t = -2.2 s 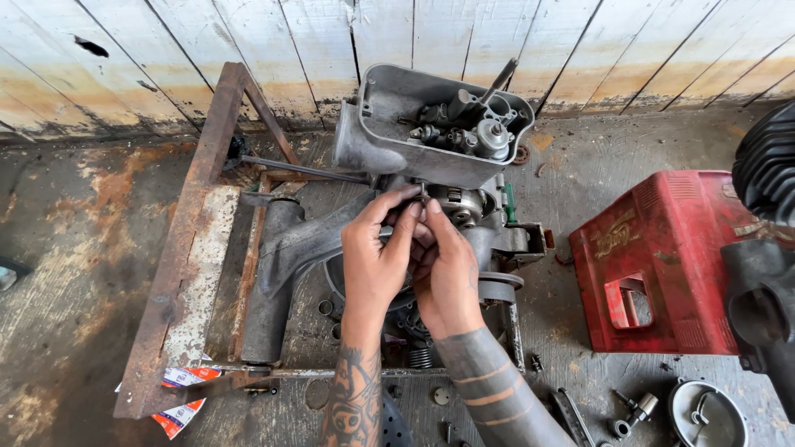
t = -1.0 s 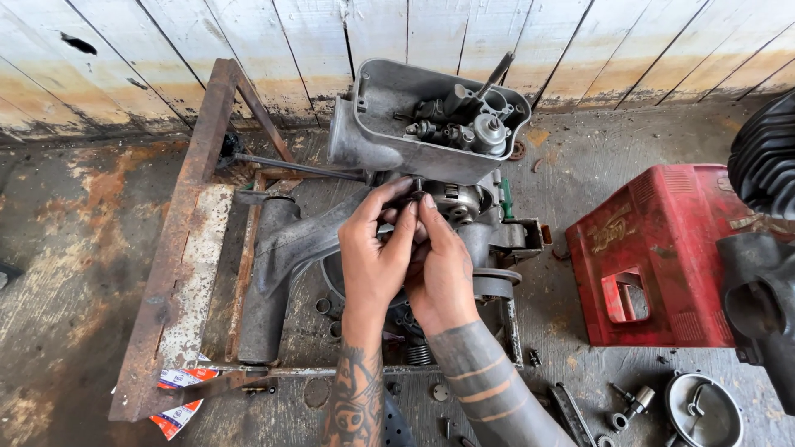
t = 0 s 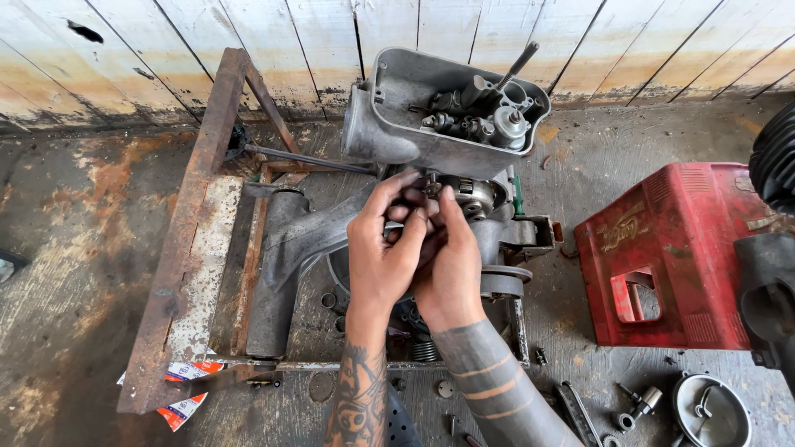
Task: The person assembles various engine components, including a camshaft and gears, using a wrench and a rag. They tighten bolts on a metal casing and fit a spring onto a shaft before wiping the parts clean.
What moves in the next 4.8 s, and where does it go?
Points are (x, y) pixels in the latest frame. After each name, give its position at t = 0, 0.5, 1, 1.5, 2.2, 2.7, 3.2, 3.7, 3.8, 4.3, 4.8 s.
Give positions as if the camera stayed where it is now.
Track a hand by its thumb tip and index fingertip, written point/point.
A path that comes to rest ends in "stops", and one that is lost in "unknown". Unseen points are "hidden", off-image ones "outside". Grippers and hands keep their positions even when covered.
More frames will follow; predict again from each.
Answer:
left hand: (422, 218)/(423, 178) (426, 219)/(419, 179) (430, 231)/(411, 174) (430, 235)/(408, 177) (348, 201)/(337, 182) (347, 195)/(342, 180) (352, 194)/(352, 191) (357, 194)/(355, 191) (359, 194)/(355, 192) (359, 196)/(356, 192) (364, 197)/(357, 193)
right hand: (456, 193)/(420, 198) (456, 191)/(411, 189) (444, 194)/(411, 196) (455, 190)/(411, 194) (455, 189)/(414, 186) (458, 186)/(415, 189) (442, 190)/(413, 186) (446, 186)/(418, 183) (450, 185)/(412, 182) (444, 189)/(415, 178) (523, 277)/(490, 283)

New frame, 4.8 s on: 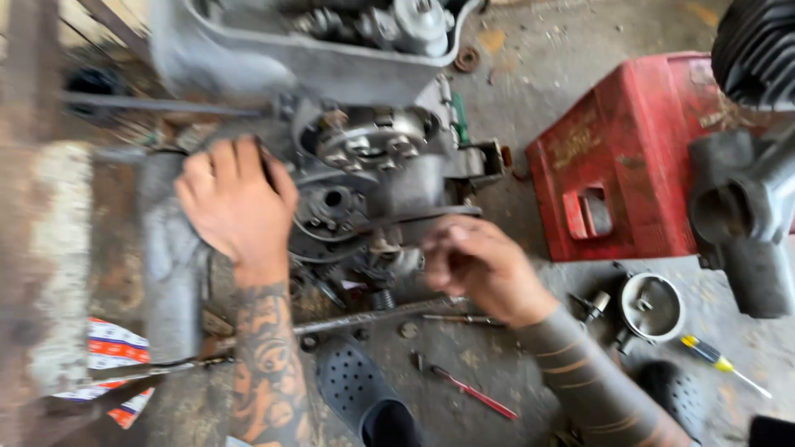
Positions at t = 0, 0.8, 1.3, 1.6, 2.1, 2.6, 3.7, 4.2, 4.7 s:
small dark bolt: hidden (499, 283) (513, 272) (516, 227) (441, 151) (447, 155) (442, 146) stops
right hand: (459, 227)/(425, 237) (508, 291)/(495, 274) (509, 281)/(512, 272) (512, 235)/(517, 219) (436, 160)/(451, 155) (438, 162)/(457, 163) (456, 148)/(426, 160) (462, 151)/(436, 168) (455, 152)/(435, 163)

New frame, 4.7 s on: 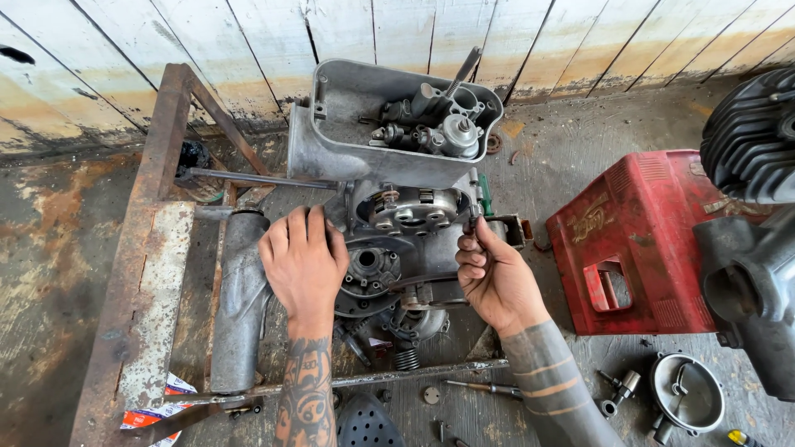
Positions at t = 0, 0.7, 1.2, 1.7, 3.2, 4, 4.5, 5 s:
small dark bolt: hidden hidden hidden hidden (517, 355) (526, 346) (529, 334) (484, 384)
left hand: (323, 220)/(321, 210) (323, 218)/(322, 209) (326, 219)/(323, 211) (327, 220)/(324, 208) (330, 242)/(324, 217) (356, 302)/(358, 283) (439, 352)/(449, 342) (480, 403)/(488, 389)
right hand: (485, 219)/(467, 228) (487, 220)/(467, 227) (490, 218)/(466, 224) (490, 212)/(468, 224) (523, 368)/(517, 343) (523, 355)/(526, 348) (540, 341)/(535, 331) (500, 399)/(494, 399)

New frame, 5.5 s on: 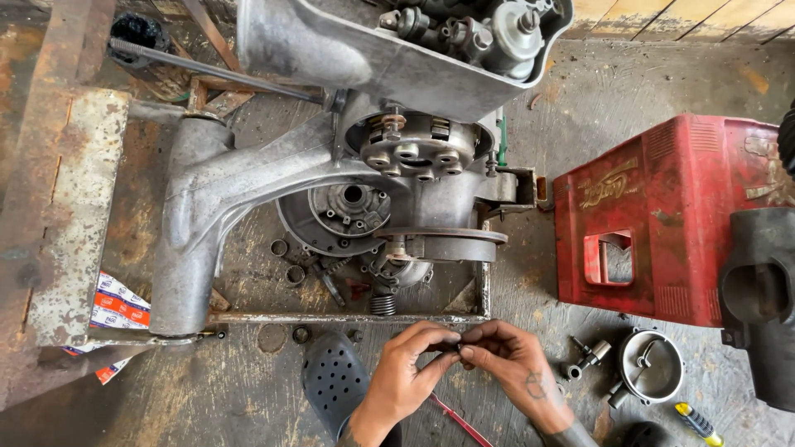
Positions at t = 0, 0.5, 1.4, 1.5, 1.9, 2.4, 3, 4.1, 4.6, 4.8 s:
small dark bolt: (455, 348) (421, 330) (350, 176) (351, 175) (351, 168) (356, 169) (356, 170) (347, 176) stops
left hand: (456, 361)/(458, 339) (425, 338)/(421, 322) (361, 194)/(346, 180) (362, 193)/(347, 180) (355, 188)/(347, 174) (364, 193)/(357, 171) (359, 192)/(360, 175) (353, 191)/(343, 189) (358, 188)/(360, 195) (358, 188)/(345, 188)
right hand: (468, 354)/(466, 342) (454, 342)/(449, 318) (450, 352)/(442, 342) (450, 353)/(442, 341) (447, 359)/(440, 347) (446, 357)/(439, 346) (444, 357)/(437, 345) (446, 360)/(441, 352) stops

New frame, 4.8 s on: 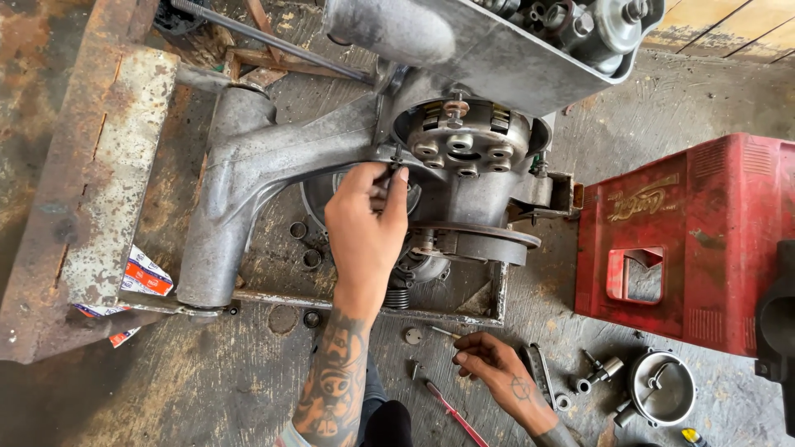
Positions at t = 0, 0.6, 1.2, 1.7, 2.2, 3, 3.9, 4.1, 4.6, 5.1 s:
small dark bolt: (396, 160) (395, 163) (393, 157) (399, 156) (400, 149) (409, 151) stops
left hand: (405, 176)/(392, 174) (399, 175)/(386, 170) (405, 165)/(380, 165) (422, 169)/(380, 163) (406, 160)/(389, 171) (410, 169)/(409, 162) (408, 163)/(403, 143) (413, 162)/(389, 132) (411, 165)/(397, 142) (404, 164)/(401, 149)
right hand: (462, 357)/(456, 349) (460, 360)/(454, 350) (465, 358)/(458, 350) (461, 360)/(456, 352) (460, 361)/(455, 353) (456, 371)/(452, 361) (456, 371)/(454, 360) (457, 371)/(454, 360) (454, 371)/(452, 360) (453, 377)/(451, 366)

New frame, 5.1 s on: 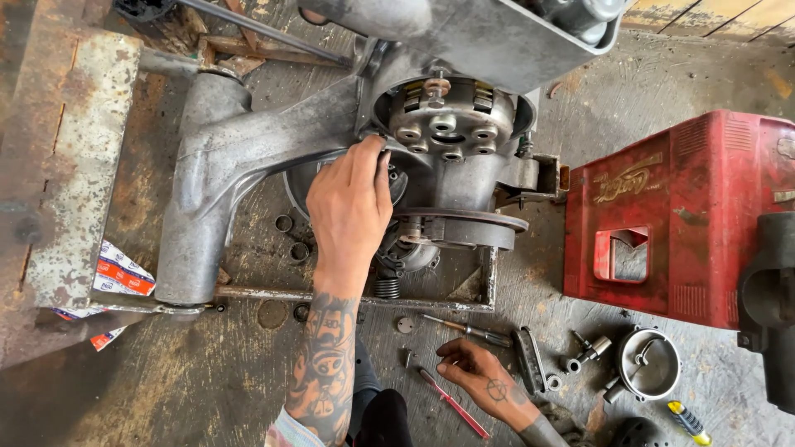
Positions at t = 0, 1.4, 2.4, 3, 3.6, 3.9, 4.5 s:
toothed sector gear with shaft: hidden (345, 258) (402, 335) (533, 377) outside outside outside
left hand: (380, 157)/(375, 142) (341, 260)/(338, 249) (366, 339)/(367, 315) (503, 350)/(515, 341) outside outside outside
right hand: (442, 369)/(440, 358) (439, 376)/(440, 363) (445, 356)/(441, 304) (564, 436)/(563, 374) outside outside outside

